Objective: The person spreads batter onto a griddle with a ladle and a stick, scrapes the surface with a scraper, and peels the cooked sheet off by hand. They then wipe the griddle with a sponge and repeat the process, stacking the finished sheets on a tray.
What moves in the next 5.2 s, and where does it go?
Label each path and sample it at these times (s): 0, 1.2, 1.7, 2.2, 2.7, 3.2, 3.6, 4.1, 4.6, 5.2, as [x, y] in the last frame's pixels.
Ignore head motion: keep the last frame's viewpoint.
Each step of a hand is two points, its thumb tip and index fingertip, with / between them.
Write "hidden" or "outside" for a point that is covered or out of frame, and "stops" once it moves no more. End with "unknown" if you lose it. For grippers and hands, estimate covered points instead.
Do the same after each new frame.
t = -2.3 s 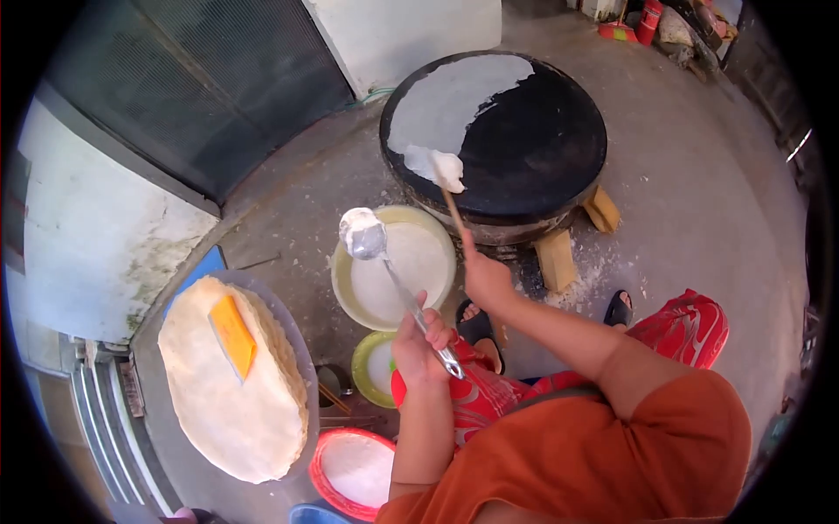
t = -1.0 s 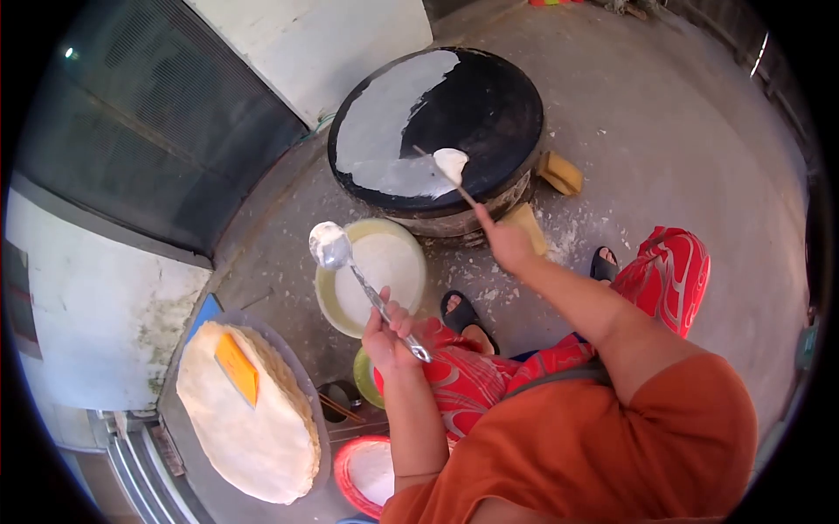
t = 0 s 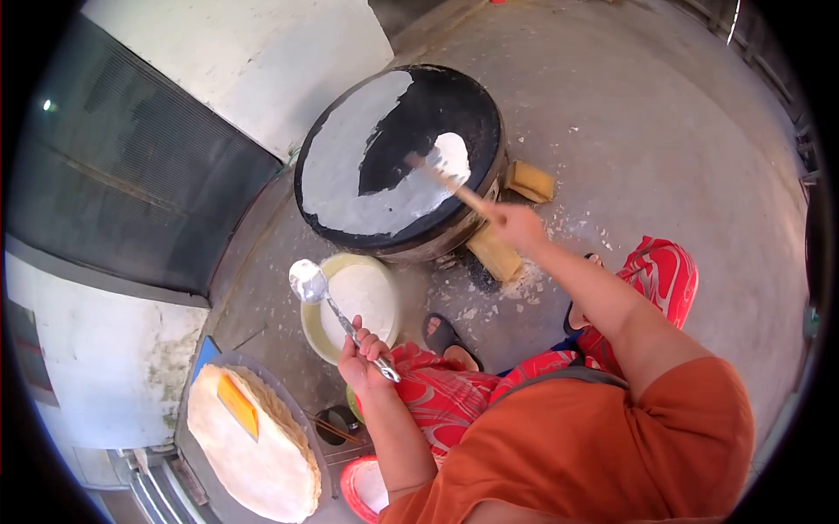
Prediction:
metal ladle: [337, 312] hidden [355, 267] [352, 263] [352, 262] [345, 274] [343, 282] [339, 293] [338, 296] [338, 300]
flat wooden spreading stick: [465, 195] [483, 100] [461, 92] [467, 84] [453, 78] [444, 99] [463, 112] [417, 134] [421, 141] [408, 209]
right hand: [505, 223]/[490, 203] [526, 124]/[507, 109] [503, 99]/[484, 92] [502, 86]/[480, 79] [474, 81]/[466, 79] [460, 104]/[452, 102] [475, 115]/[470, 113] [450, 133]/[443, 132] [445, 146]/[438, 145] [436, 210]/[422, 201]

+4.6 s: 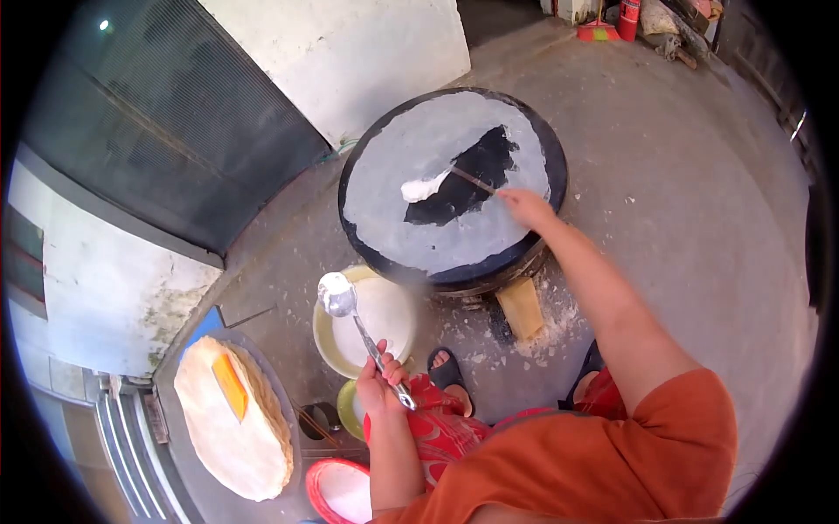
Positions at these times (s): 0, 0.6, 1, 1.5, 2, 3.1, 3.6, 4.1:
metal ladle: [362, 330] [361, 334] [362, 333] [367, 330] [371, 327] [377, 321] [374, 329] [370, 333]
flat wooden spreading stick: [484, 186] [454, 259] [456, 253] [504, 182] [528, 173] [543, 197] [513, 219] [515, 243]
right hand: [507, 199]/[500, 195] [482, 268]/[470, 255] [501, 271]/[487, 255] [535, 223]/[524, 203] [551, 214]/[545, 198] [558, 206]/[551, 198] [544, 231]/[538, 225] [538, 254]/[526, 241]

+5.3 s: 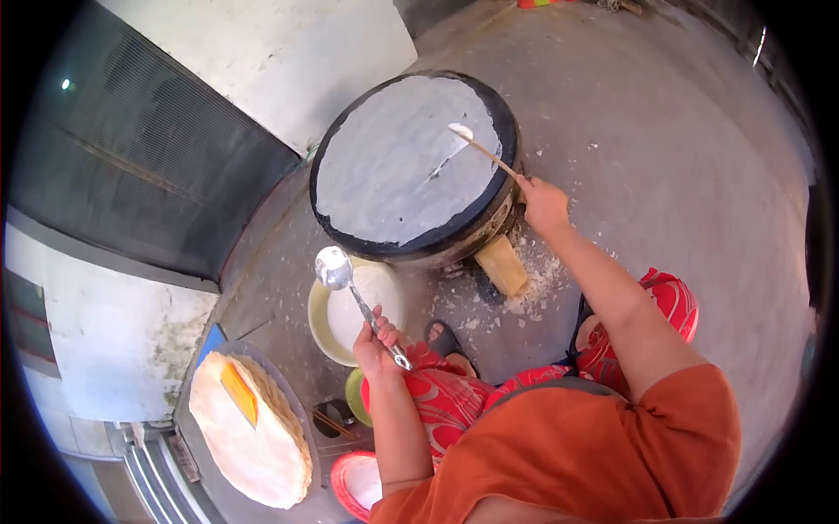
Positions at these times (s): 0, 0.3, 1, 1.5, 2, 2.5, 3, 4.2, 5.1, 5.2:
metal ladle: [358, 299] [358, 297] [373, 283] [406, 252] [407, 252] [359, 258] [317, 335] [355, 345] stops
flat wooden spreading stick: [496, 160] [512, 144] [519, 175] [473, 229] [446, 247] [387, 198] [436, 289] [494, 199] [496, 167] [513, 174]
left hand: [365, 321]/[376, 307] [366, 320]/[377, 306] [380, 313]/[397, 301] [418, 279]/[429, 280] [420, 267]/[432, 267] [355, 293]/[369, 267] [319, 356]/[327, 342] [353, 243]/[362, 234] [371, 243]/[382, 233] [370, 244]/[381, 234]
right hand: [529, 203]/[517, 182] [531, 167]/[524, 157] [538, 202]/[530, 196] [506, 253]/[499, 242] [473, 271]/[466, 259] [446, 243]/[435, 216] [477, 282]/[470, 271] [517, 235]/[514, 211] [525, 196]/[518, 184] [528, 198]/[521, 185]

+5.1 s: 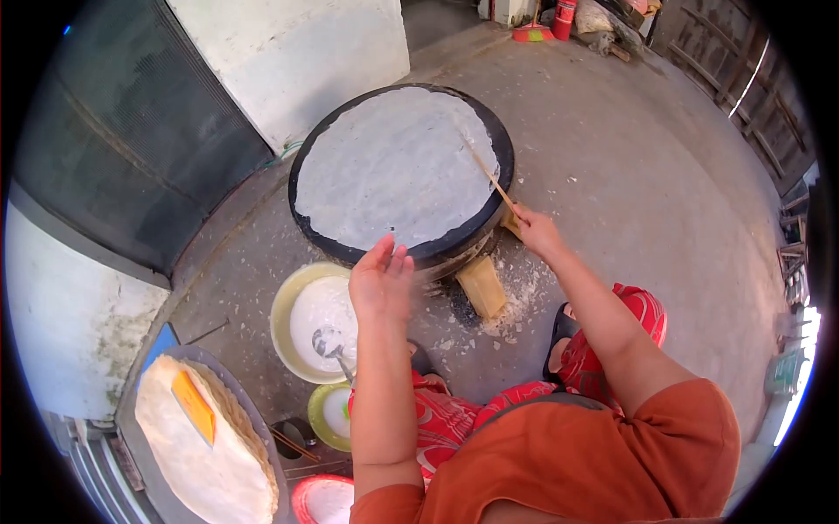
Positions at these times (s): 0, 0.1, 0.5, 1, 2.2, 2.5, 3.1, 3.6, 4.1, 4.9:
flat wooden spreading stick: [497, 186] [515, 195] [506, 241] [537, 245] [422, 284] [460, 272] [369, 216] [340, 181] [346, 182] [336, 198]
left hand: [379, 247]/[389, 237] [378, 247]/[388, 238] [372, 246]/[383, 237] [365, 249]/[376, 239] [341, 251]/[350, 240] [335, 255]/[344, 244] [381, 247]/[386, 238] stops
right hand: [524, 218]/[516, 205] [528, 219]/[521, 206] [529, 262]/[519, 249] [542, 266]/[536, 252] [474, 308]/[462, 290] [510, 296]/[502, 279] [442, 221]/[431, 213] [393, 192]/[388, 184] [405, 188]/[394, 182] [405, 198]/[393, 193]

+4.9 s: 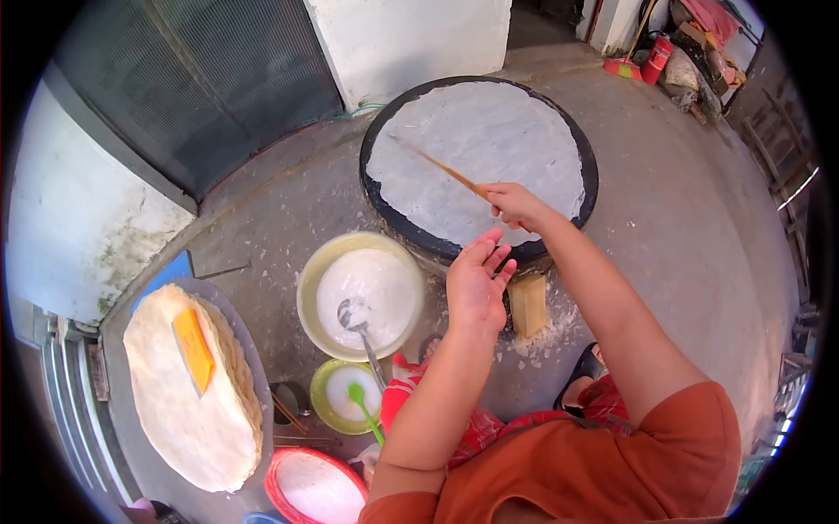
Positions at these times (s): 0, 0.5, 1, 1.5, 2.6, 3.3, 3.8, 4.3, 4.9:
flat wooden spreading stick: [459, 177] [464, 165] [488, 209] [565, 204] [571, 233] [395, 292] stops
orange plastic scraper: [194, 350] [194, 350] [194, 350] [194, 350] [194, 350] [194, 350] [194, 350] [187, 341] [459, 356]
left hand: [487, 240]/[493, 234] [486, 241]/[491, 235] [487, 242]/[492, 235] [489, 244]/[493, 238] [498, 244]/[501, 240] [486, 245]/[492, 235] [244, 314]/[233, 303] [197, 369]/[199, 368] [430, 389]/[437, 368]
right hand: [495, 196]/[482, 187] [494, 189]/[482, 177] [521, 231]/[506, 223] [584, 236]/[574, 224] [566, 257]/[560, 241] [433, 332]/[426, 320] [513, 374]/[507, 365] [521, 371]/[515, 362] [500, 337]/[491, 317]

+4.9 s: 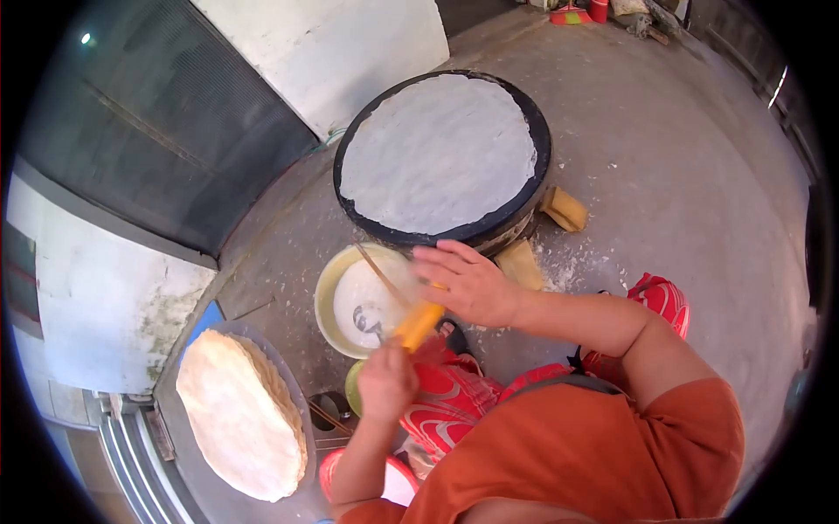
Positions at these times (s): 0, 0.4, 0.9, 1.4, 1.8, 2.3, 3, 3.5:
orange plastic scraper: [418, 325] [566, 142] [515, 81] [439, 63] [337, 131] [452, 253] [550, 152] [481, 251]
left hand: [400, 357]/[399, 337] [397, 368]/[377, 350] [402, 313]/[386, 299] [390, 292]/[380, 292] [392, 298]/[381, 299] [401, 325]/[387, 317] [405, 362]/[394, 347] [425, 343]/[410, 325]
right hand: [443, 302]/[421, 285] [568, 137]/[579, 121] [518, 75]/[525, 59] [446, 55]/[436, 45] [348, 116]/[329, 112] [448, 277]/[448, 276] [555, 156]/[565, 147] [513, 260]/[504, 245]

